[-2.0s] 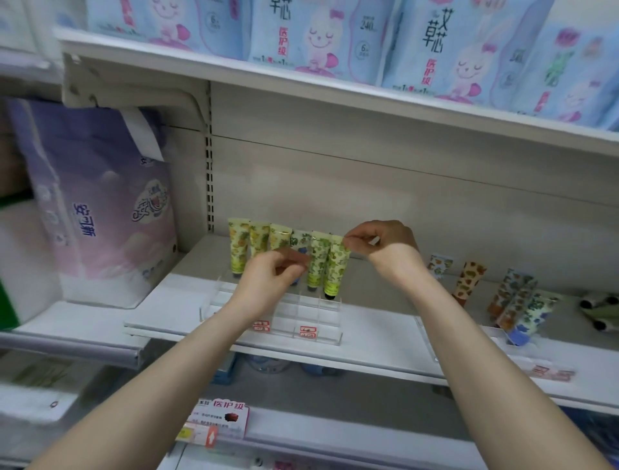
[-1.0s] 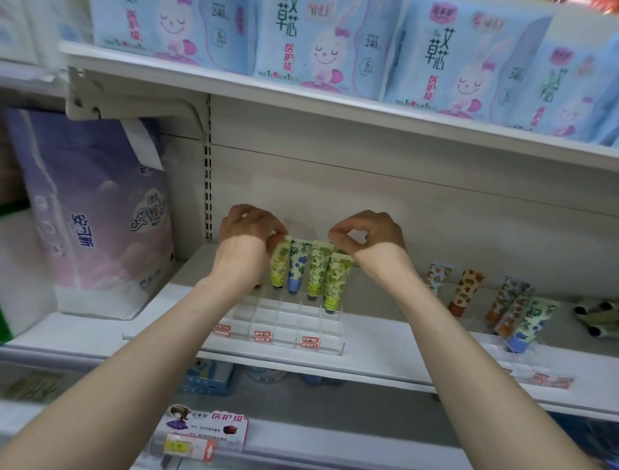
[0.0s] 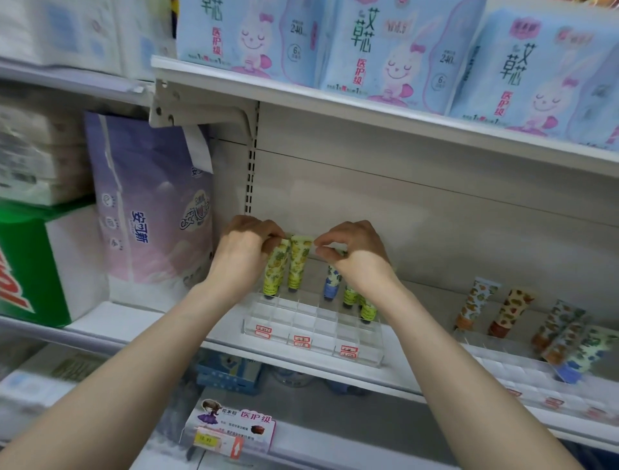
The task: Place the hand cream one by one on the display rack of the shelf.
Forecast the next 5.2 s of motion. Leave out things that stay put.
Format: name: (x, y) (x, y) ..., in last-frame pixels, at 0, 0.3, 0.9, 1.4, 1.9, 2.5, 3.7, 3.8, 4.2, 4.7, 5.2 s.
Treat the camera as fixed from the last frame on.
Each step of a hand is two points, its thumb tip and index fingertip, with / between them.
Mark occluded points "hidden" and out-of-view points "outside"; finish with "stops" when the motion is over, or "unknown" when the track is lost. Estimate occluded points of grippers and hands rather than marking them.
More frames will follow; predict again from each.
blueberry-print hand cream tube: hidden hidden hidden hidden hidden hidden outside outside outside (429, 456) (358, 339)
green patterned hand cream tube: hidden hidden hidden hidden hidden hidden outside outside outside (448, 404) (397, 317)
left hand: (274, 239)/(279, 236) (287, 231)/(293, 229) (467, 283)/(466, 281) outside outside outside outside outside outside (405, 449)/(401, 443) (346, 347)/(338, 337)
right hand: (318, 246)/(314, 244) (331, 245)/(326, 241) (498, 299)/(493, 293) outside outside outside outside outside outside (448, 430)/(432, 394) (385, 312)/(380, 315)

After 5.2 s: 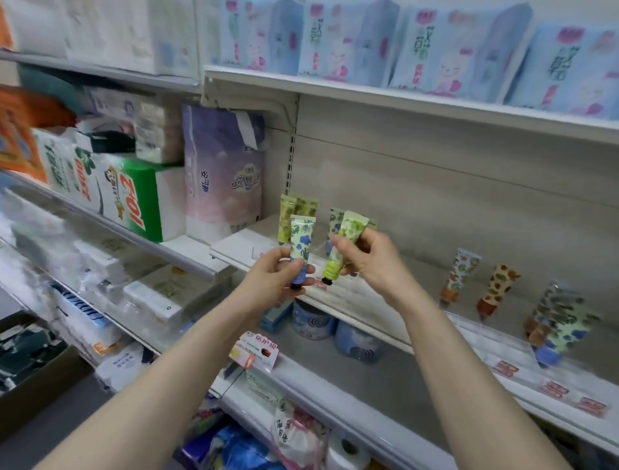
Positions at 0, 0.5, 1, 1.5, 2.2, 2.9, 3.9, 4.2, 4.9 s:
blueberry-print hand cream tube: (301, 247) (315, 228) (320, 222) (322, 220) (323, 220) (319, 228) (320, 228) (320, 228) hidden
green patterned hand cream tube: (343, 246) (352, 225) (342, 241) (341, 240) (341, 240) (341, 240) (341, 240) (341, 240) hidden
left hand: (300, 259)/(302, 258) (313, 235)/(313, 234) (314, 226)/(314, 223) (315, 226)/(316, 229) (296, 202)/(303, 197) (307, 210)/(313, 204) (420, 253)/(431, 250) (583, 348)/(594, 347) unknown
right hand: (329, 237)/(335, 246) (348, 208)/(357, 208) (343, 223)/(352, 219) (321, 193)/(326, 195) (324, 195)/(328, 196) (327, 201)/(327, 201) (452, 276)/(453, 272) outside unknown

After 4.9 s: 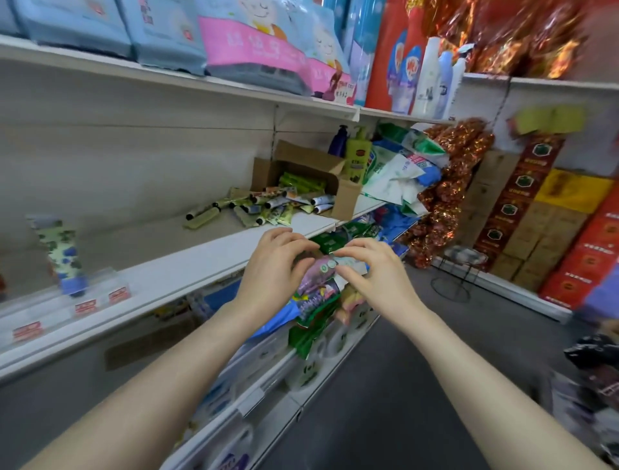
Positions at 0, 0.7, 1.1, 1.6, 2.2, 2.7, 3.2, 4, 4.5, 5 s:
white orange-print hand cream tube: hidden hidden hidden hidden hidden (288, 188) (264, 190) (111, 226) outside outside
white orange-print hand cream tube: hidden hidden hidden hidden hidden (311, 194) (281, 191) (152, 217) (46, 225) outside
left hand: (310, 257)/(316, 245) (306, 205)/(310, 196) (298, 199)/(301, 187) (298, 207)/(295, 200) (276, 213)/(274, 203) (275, 208)/(271, 197) (273, 201)/(260, 199) (135, 239)/(124, 248) outside outside
right hand: (338, 265)/(334, 253) (322, 209)/(320, 198) (316, 206)/(311, 189) (322, 211)/(315, 196) (307, 208)/(302, 199) (314, 196)/(315, 191) (288, 196)/(295, 194) (166, 226)/(158, 210) (39, 225)/(45, 209) outside

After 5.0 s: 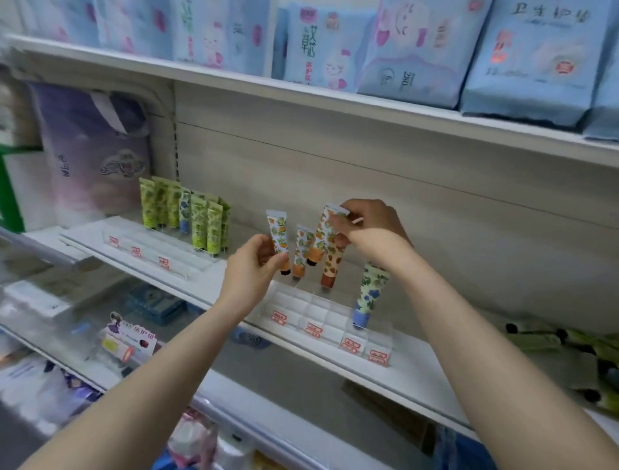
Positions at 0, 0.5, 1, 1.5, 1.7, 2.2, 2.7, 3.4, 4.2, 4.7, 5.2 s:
white orange-print hand cream tube: (280, 240) (294, 252) (291, 257) (297, 256) (298, 256) (295, 252) stops
white orange-print hand cream tube: (324, 234) (316, 240) (316, 262) stops
white orange-print hand cream tube: outside outside outside outside outside outside outside outside outside outside (547, 317)
left hand: (286, 254)/(278, 248) (292, 265)/(287, 253) (291, 269)/(283, 256) (292, 269)/(284, 256) (293, 269)/(285, 257) (295, 270)/(286, 260) (300, 254)/(276, 228) (513, 323)/(513, 294) outside (601, 377)/(602, 355) (554, 354)/(544, 338)
right hand: (334, 217)/(333, 223) (319, 218)/(319, 216) (317, 233)/(320, 234) (315, 233)/(318, 231) (316, 231)/(318, 229) (307, 227)/(309, 232) (334, 231)/(330, 233) (568, 331)/(570, 311) outside outside outside

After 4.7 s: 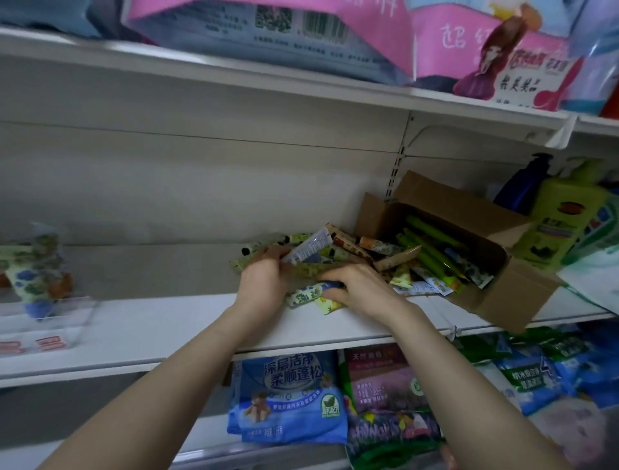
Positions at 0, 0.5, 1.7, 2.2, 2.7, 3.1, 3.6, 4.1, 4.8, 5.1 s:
white orange-print hand cream tube: (308, 247) (251, 231) outside outside outside outside outside outside outside outside
blueberry-print hand cream tube: (312, 293) (289, 242) outside outside outside outside outside outside outside outside
left hand: (285, 263)/(288, 247) (249, 261)/(244, 250) outside outside outside outside outside outside outside outside
right hand: (322, 291)/(315, 278) (295, 255)/(299, 239) outside outside outside outside outside outside outside outside

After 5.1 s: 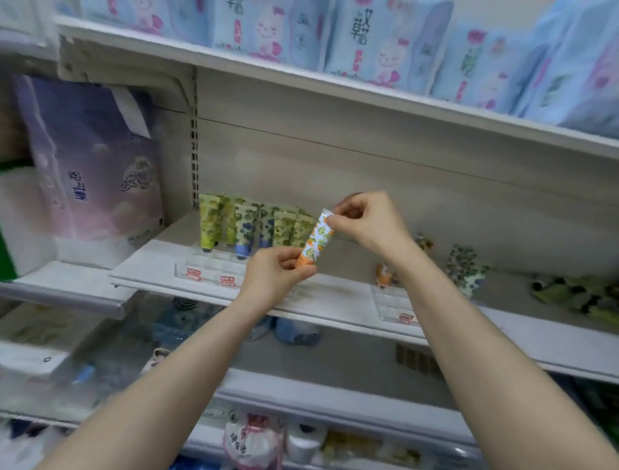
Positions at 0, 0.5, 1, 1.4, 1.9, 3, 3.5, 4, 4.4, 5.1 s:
white orange-print hand cream tube: (316, 239) (408, 252) (425, 255) (410, 265) stops
yellow-green hand cream tube: hidden hidden hidden hidden hidden hidden hidden hidden (587, 303) (613, 306)
left hand: (315, 270)/(310, 257) (404, 282)/(398, 266) (402, 254)/(391, 247) (390, 253)/(385, 241) (395, 249)/(384, 237) outside outside (615, 320)/(610, 311) (615, 318)/(614, 304) (615, 321)/(594, 308)
right hand: (324, 220)/(331, 221) (423, 232)/(428, 230) (435, 234)/(432, 230) (424, 244)/(418, 241) (430, 244)/(423, 239) outside outside outside outside outside

